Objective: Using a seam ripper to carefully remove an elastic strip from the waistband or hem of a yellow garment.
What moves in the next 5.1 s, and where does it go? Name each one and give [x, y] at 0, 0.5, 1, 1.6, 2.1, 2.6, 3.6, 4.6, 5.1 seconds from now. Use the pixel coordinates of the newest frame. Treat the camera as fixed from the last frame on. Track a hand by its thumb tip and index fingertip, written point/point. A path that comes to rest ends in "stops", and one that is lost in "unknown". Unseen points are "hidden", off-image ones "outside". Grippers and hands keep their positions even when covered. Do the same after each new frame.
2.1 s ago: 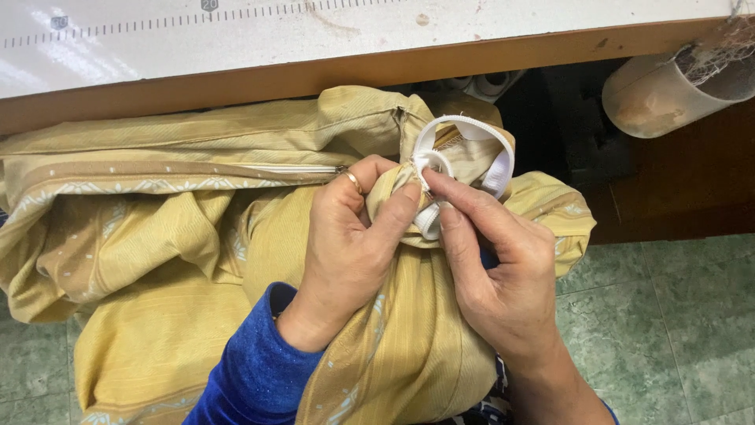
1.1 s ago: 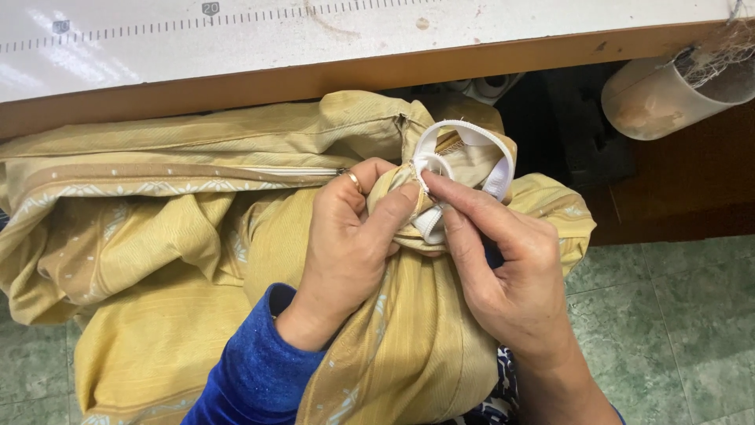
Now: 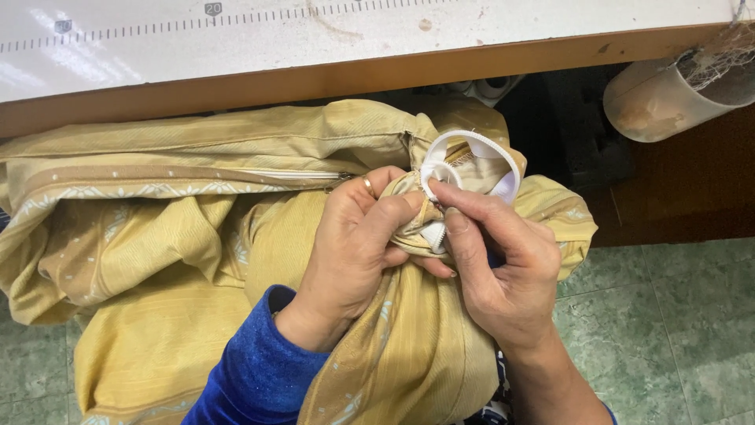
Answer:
yellow patterned garment with white zipper strip: [283, 238] [285, 238] [284, 233] [250, 238] [259, 238] [236, 246] [257, 239] [261, 237] [264, 236]
blue seam ripper: [492, 250] [517, 233] [546, 214] [588, 191] [546, 210] [507, 179] [517, 193] [509, 195] [503, 254]
left hand: [422, 194]/[424, 206] [425, 193]/[429, 201] [438, 196]/[442, 192] [410, 177]/[439, 157] [401, 170]/[432, 149] [420, 184]/[407, 201] [414, 187]/[409, 173] [421, 188]/[419, 184] [422, 187]/[411, 194]
right hand: [455, 214]/[438, 187] [459, 216]/[436, 188] [487, 194]/[495, 166] [499, 181]/[519, 149] [469, 199]/[488, 178] [463, 165]/[485, 186] [481, 176]/[470, 156] [471, 176]/[470, 194] [457, 211]/[431, 175]

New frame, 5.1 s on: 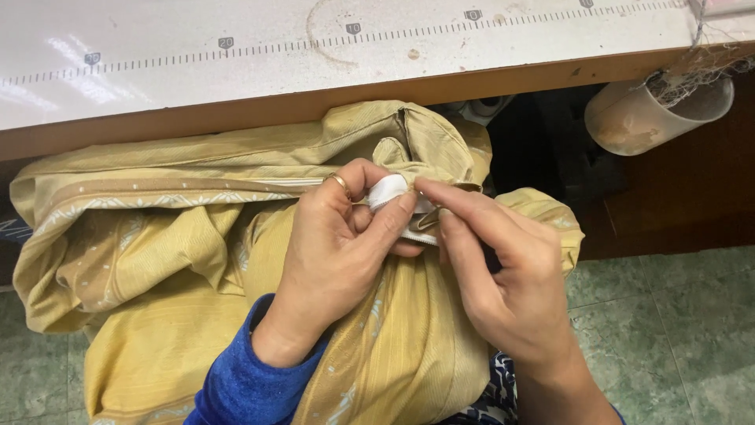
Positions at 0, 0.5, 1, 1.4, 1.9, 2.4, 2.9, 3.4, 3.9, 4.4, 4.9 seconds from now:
blue seam ripper: [488, 256] [483, 251] [481, 246] [494, 251] [492, 254] [489, 254] [486, 232] [483, 211] [486, 232] [489, 254] [486, 253]
left hand: [415, 197]/[405, 203] [401, 193]/[407, 201] [410, 200]/[413, 208] [406, 197]/[411, 203] [409, 201]/[409, 210] [408, 200]/[412, 215] [424, 213]/[423, 218] [417, 213]/[409, 223] [415, 203]/[408, 221] [404, 195]/[406, 220] [402, 195]/[401, 221]
right hand: [446, 217]/[423, 186] [439, 216]/[422, 184] [442, 205]/[425, 189] [450, 210]/[423, 183] [441, 216]/[422, 190] [443, 217]/[426, 200] [442, 196]/[444, 235] [448, 197]/[447, 203] [462, 206]/[428, 202] [439, 218]/[421, 198] [435, 217]/[421, 198]

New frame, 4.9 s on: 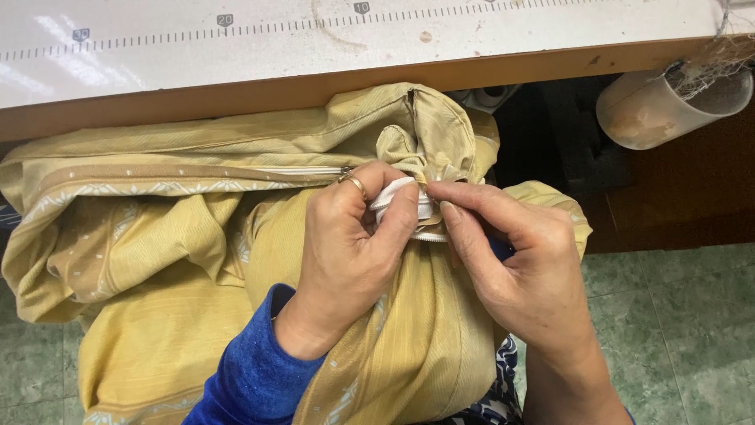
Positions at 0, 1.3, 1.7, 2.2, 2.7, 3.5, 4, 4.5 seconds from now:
blue seam ripper: [499, 247] [500, 248] [493, 250] [490, 222] [488, 194] [501, 151] [505, 195] [508, 243]
left hand: [412, 185]/[410, 213] [418, 189]/[414, 210] [413, 188]/[412, 213] [425, 199]/[423, 221] [419, 208]/[420, 218] [427, 199]/[422, 217] [425, 193]/[419, 214] [417, 190]/[420, 200]
right hand: [446, 209]/[431, 189] [449, 212]/[432, 193] [446, 208]/[432, 196] [447, 195]/[438, 207] [425, 204]/[449, 202] [471, 160]/[477, 176] [459, 198]/[427, 177] [455, 207]/[430, 177]

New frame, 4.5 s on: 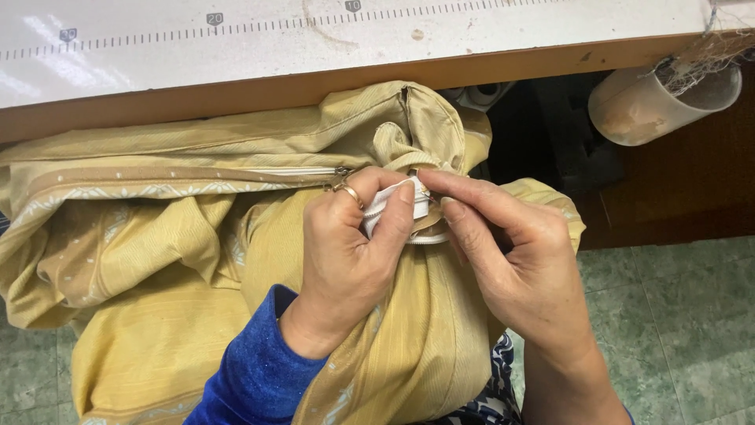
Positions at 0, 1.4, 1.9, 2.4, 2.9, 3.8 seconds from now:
blue seam ripper: [500, 240] [487, 250] [475, 249] [490, 255] [491, 256] [479, 253]
left hand: [410, 188]/[414, 199] [411, 194]/[412, 191] [426, 210]/[425, 205] [416, 199]/[416, 193] stops

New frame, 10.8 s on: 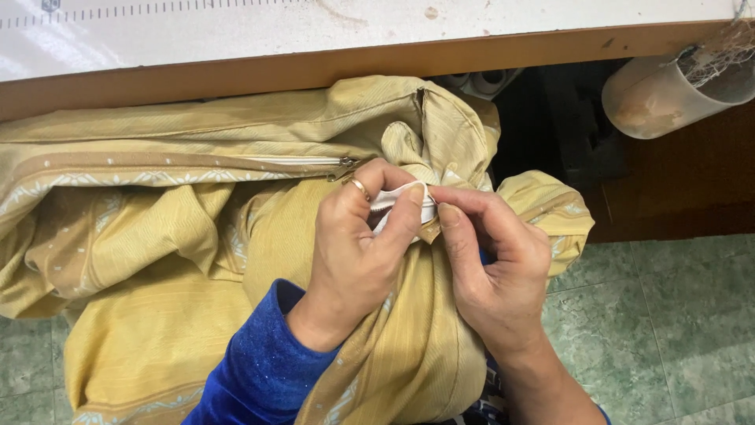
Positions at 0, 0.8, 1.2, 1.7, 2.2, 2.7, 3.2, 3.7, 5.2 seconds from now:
blue seam ripper: [485, 254] [476, 256] [478, 251] [506, 210] [507, 194] [505, 192] [501, 253] [495, 251] [469, 252]
left hand: [421, 189]/[417, 209] [415, 196]/[412, 203] [431, 202]/[430, 213] [428, 198]/[423, 201] [431, 205]/[424, 215] [446, 200]/[444, 207] [428, 189]/[424, 203] [420, 188]/[423, 196] [418, 186]/[420, 199]
right hand: [447, 210]/[433, 195] [437, 208]/[430, 194] [446, 199]/[440, 203] [452, 191]/[453, 170] [462, 175]/[469, 200] [464, 173]/[470, 193] [459, 209]/[437, 179] [454, 207]/[437, 178] [440, 205]/[433, 189]

